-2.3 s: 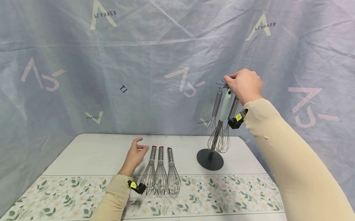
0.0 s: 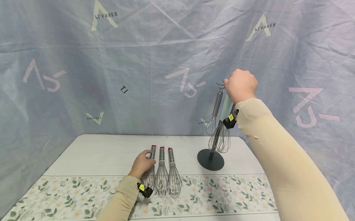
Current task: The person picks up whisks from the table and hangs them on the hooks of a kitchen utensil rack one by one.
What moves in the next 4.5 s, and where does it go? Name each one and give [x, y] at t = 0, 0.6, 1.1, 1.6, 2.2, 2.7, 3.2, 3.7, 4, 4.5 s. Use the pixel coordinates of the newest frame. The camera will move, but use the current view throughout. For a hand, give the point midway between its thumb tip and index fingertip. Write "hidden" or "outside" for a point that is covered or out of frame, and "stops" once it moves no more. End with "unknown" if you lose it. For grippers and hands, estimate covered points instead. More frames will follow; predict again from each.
steel whisk with red cap: [151, 169] [151, 170] [150, 170] [148, 169] [148, 168] [149, 163] [157, 146] [172, 131] [182, 126] [201, 120]
left hand: [153, 156] [152, 157] [151, 158] [149, 157] [149, 156] [150, 150] [160, 134] [175, 120] [186, 114] [206, 109]

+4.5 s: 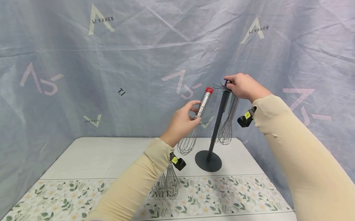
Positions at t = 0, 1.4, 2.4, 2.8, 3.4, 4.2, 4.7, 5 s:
steel whisk with red cap: [196, 122] [216, 124] [219, 118] stops
steel whisk with red cap: [159, 184] [159, 184] [159, 184] [159, 184] [159, 184] [159, 184] [154, 172] [156, 171]
left hand: [201, 110] [216, 115] [180, 148] [161, 143] [150, 139] [152, 143] [158, 156] [161, 158]

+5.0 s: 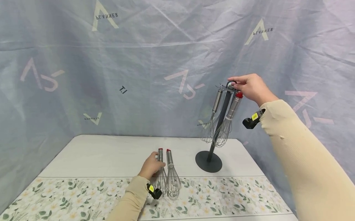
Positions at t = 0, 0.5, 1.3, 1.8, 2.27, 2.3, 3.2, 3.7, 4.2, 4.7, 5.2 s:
steel whisk with red cap: [160, 171] [160, 171] [166, 152] [175, 139] [179, 138] [179, 138] [197, 127] [208, 123] [215, 121] stops
left hand: [162, 158] [161, 158] [165, 141] [177, 127] [180, 125] [180, 125] [198, 114] [210, 110] [216, 110] [217, 112] [215, 112]

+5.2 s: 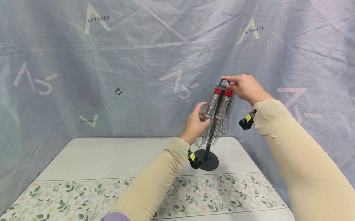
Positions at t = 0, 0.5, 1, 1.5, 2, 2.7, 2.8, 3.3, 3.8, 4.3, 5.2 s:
steel whisk with red cap: [174, 185] [174, 185] [174, 185] [171, 171] [170, 171] [171, 163] [172, 160] [177, 150] [183, 146] [191, 142] [211, 119]
left hand: [209, 111] [207, 125] [188, 144] [172, 155] [169, 158] [171, 150] [172, 147] [176, 134] [181, 128] [189, 118] [202, 103]

